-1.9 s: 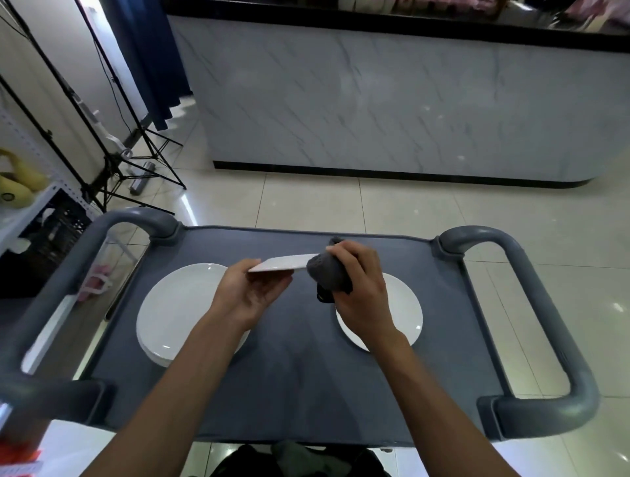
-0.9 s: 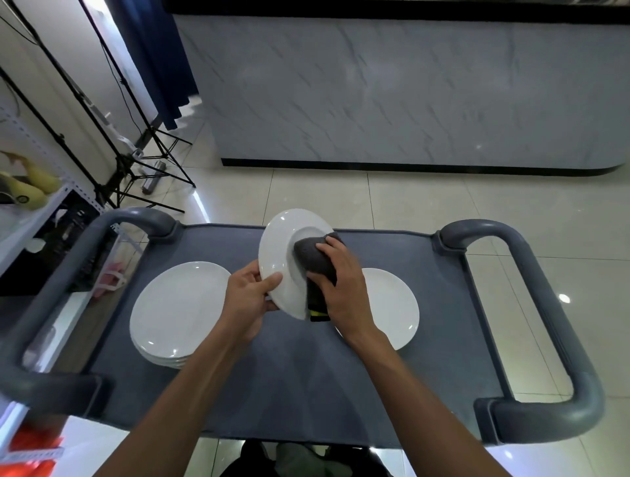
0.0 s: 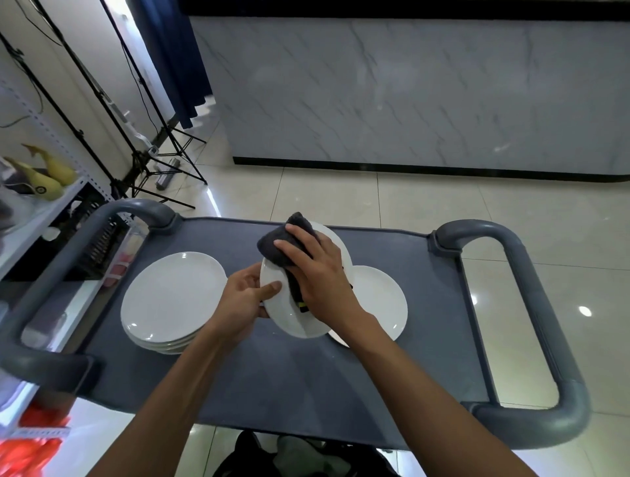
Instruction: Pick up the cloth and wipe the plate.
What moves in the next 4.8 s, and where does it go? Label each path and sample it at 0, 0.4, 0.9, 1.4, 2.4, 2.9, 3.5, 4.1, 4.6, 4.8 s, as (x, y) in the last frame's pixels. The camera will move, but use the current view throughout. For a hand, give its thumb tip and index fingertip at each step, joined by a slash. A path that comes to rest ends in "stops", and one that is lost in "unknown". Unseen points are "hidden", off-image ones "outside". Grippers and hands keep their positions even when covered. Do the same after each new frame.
dark gray cloth: (285, 248) (322, 228) (342, 251) (296, 266) (342, 228) (283, 246) (328, 236) (367, 270) (392, 272) (409, 281)
round white plate: (304, 280) (301, 275) (285, 252) (281, 236) (305, 269) (303, 280) (311, 285) (304, 268) (337, 258) (365, 261)
left hand: (279, 281)/(284, 265) (275, 283)/(280, 266) (253, 267)/(260, 253) (251, 255)/(255, 238) (272, 280)/(280, 264) (277, 286)/(285, 267) (285, 292)/(295, 278) (268, 281)/(278, 266) (317, 271)/(323, 270) (342, 279)/(357, 286)
right hand: (293, 264)/(283, 242) (326, 234)/(324, 210) (346, 254)/(349, 231) (301, 281)/(299, 253) (349, 234)/(346, 210) (297, 265)/(281, 239) (338, 249)/(329, 222) (375, 266)/(373, 243) (403, 279)/(400, 254) (419, 287)/(418, 263)

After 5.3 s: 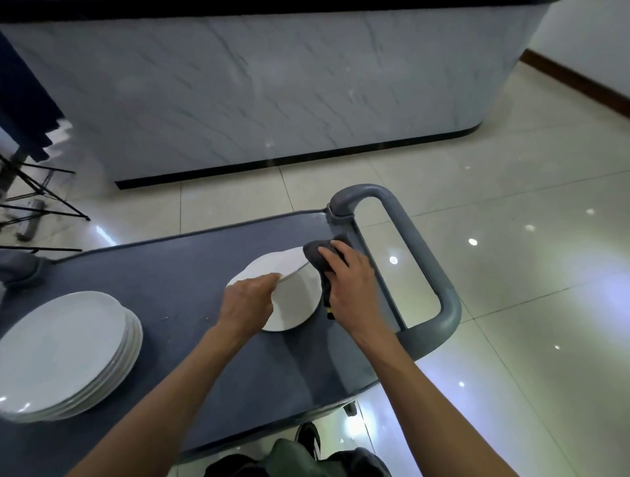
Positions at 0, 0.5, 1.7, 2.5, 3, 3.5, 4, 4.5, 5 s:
dark gray cloth: (319, 261) (318, 276) (300, 286) (97, 305) (11, 342) (26, 349) (16, 352) (12, 351) outside
round white plate: (276, 269) (273, 288) (273, 290) (281, 292) stops
round white plate: (59, 351) (59, 351) (59, 351) (59, 351) (59, 351) (54, 351) (51, 351) (38, 354) (39, 341)
left hand: (257, 301)/(275, 285) (271, 327)/(288, 313) (273, 331)/(270, 326) (33, 359)/(34, 349) (3, 372)/outside (9, 371)/outside outside outside outside
right hand: (330, 273)/(326, 250) (326, 292)/(321, 268) (309, 299)/(302, 278) (112, 313)/(96, 294) (25, 344)/(3, 331) (40, 354)/(26, 340) (34, 374)/(24, 339) (36, 366)/(14, 341) (26, 351)/outside

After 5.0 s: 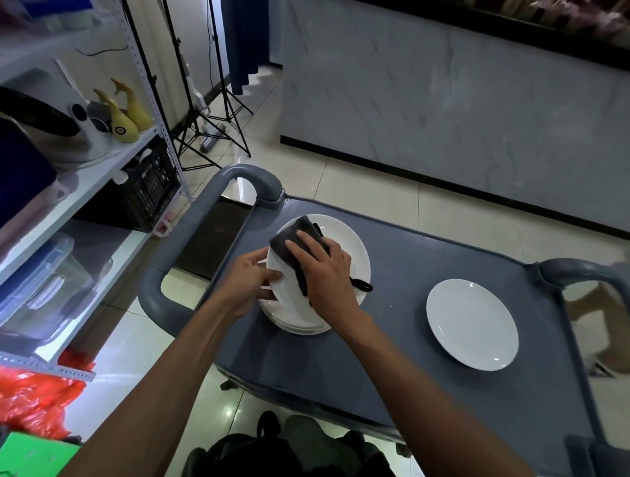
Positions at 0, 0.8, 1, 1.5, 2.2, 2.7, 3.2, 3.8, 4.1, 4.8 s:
dark gray cloth: (292, 245) (418, 236) (430, 253) (438, 284) (517, 252) (474, 288) (510, 259) (511, 298) (483, 310) (555, 279)
round white plate: (318, 268) (385, 256) (409, 255) (444, 257) (486, 295) (498, 306) (499, 312) (490, 294) (492, 288) (500, 306)
left hand: (280, 277)/(289, 252) (355, 266)/(357, 242) (378, 265)/(379, 239) (412, 268)/(418, 244) (459, 300)/(464, 275) (461, 316)/(477, 292) (469, 317)/(476, 287) (459, 305)/(465, 275) (457, 302)/(469, 275) (467, 319)/(472, 284)
right hand: (307, 270)/(293, 242) (428, 258)/(419, 231) (443, 276)/(434, 247) (450, 312)/(442, 282) (527, 276)/(517, 245) (484, 317)/(476, 291) (518, 287)/(508, 256) (523, 331)/(510, 297) (487, 343)/(482, 310) (557, 297)/(572, 268)

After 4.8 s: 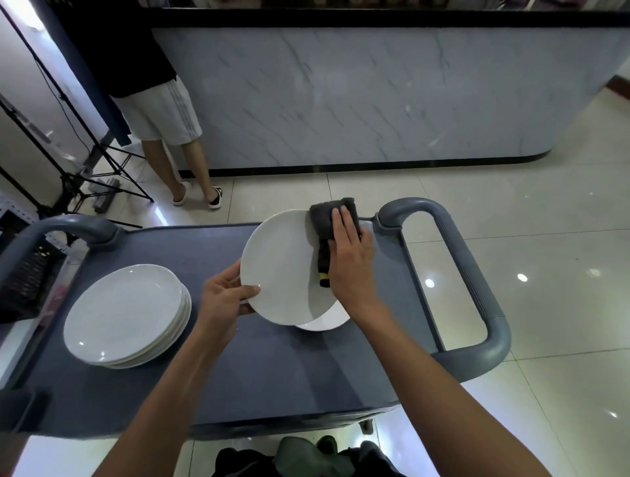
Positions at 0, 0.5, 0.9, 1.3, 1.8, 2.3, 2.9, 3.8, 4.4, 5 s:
dark gray cloth: (328, 226) (321, 229) (326, 237) (330, 234) (336, 238) (324, 263) (304, 268) (281, 236) (304, 228) (312, 253)
round white plate: (292, 268) (286, 264) (284, 263) (289, 257) (294, 252) (281, 264) (274, 251) (292, 269) (281, 259) (266, 238)
left hand: (259, 291)/(258, 257) (248, 282)/(252, 249) (248, 276)/(252, 247) (257, 275)/(262, 254) (242, 257)/(261, 279) (259, 270)/(269, 267) (253, 263)/(256, 248) (273, 274)/(278, 256) (251, 267)/(257, 253) (235, 251)/(240, 236)
right hand: (335, 242)/(338, 212) (318, 236)/(325, 197) (321, 242)/(326, 208) (338, 240)/(334, 210) (348, 244)/(341, 213) (338, 259)/(328, 237) (321, 277)/(307, 258) (289, 258)/(276, 224) (309, 227)/(303, 201) (315, 259)/(316, 231)

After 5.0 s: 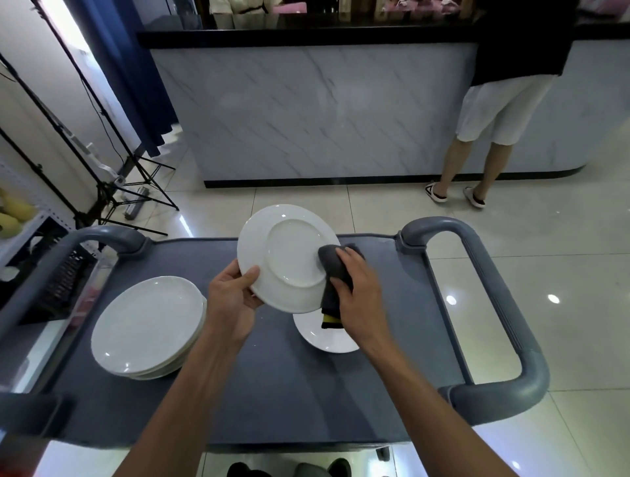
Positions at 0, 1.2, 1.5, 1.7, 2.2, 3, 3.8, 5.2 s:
dark gray cloth: (334, 273) (356, 257) (339, 238) (308, 248) (302, 248) (346, 281) (396, 293) (380, 327)
round white plate: (288, 258) (305, 274) (312, 282) (315, 287) (309, 298) (299, 279) (347, 270) (335, 309)
left hand: (257, 270)/(263, 255) (269, 278)/(277, 263) (281, 283)/(288, 269) (286, 284)/(294, 272) (287, 290)/(294, 277) (269, 278)/(276, 267) (323, 290)/(337, 280) (327, 360)/(343, 344)
right hand: (337, 280)/(338, 251) (361, 261)/(363, 237) (344, 249)/(341, 225) (318, 267)/(307, 240) (311, 267)/(297, 238) (349, 283)/(347, 258) (400, 294)/(404, 269) (382, 333)/(380, 309)

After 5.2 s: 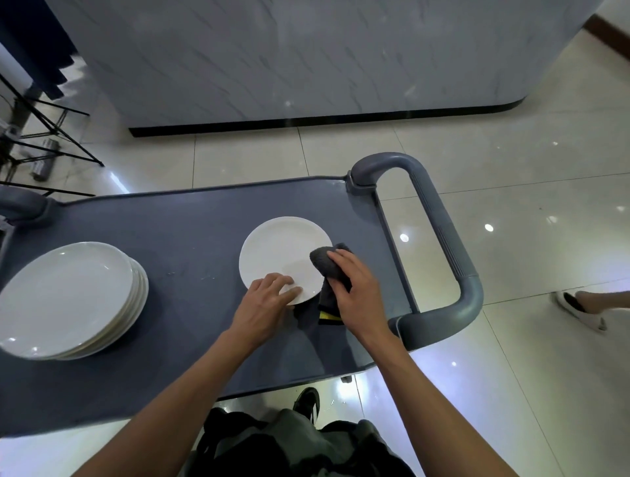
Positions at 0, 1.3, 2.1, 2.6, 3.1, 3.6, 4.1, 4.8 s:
dark gray cloth: (330, 271) (110, 259) (29, 301) (33, 294) (13, 295) (8, 227) (69, 214) (23, 265)
round white plate: (65, 299) (65, 299) (65, 299) (56, 294) (49, 291) (59, 270) (43, 248) (21, 241)
left hand: (281, 310)/(296, 292) (70, 295)/(66, 278) (8, 321)/(3, 320) outside (1, 318)/(4, 289) (4, 296)/outside (1, 283)/outside outside
right hand: (333, 277)/(330, 253) (118, 263)/(102, 238) (39, 307)/(28, 287) (47, 312)/(36, 281) (42, 308)/(17, 289) (37, 246)/(9, 220) (91, 235)/(69, 208) (55, 287)/(26, 263)

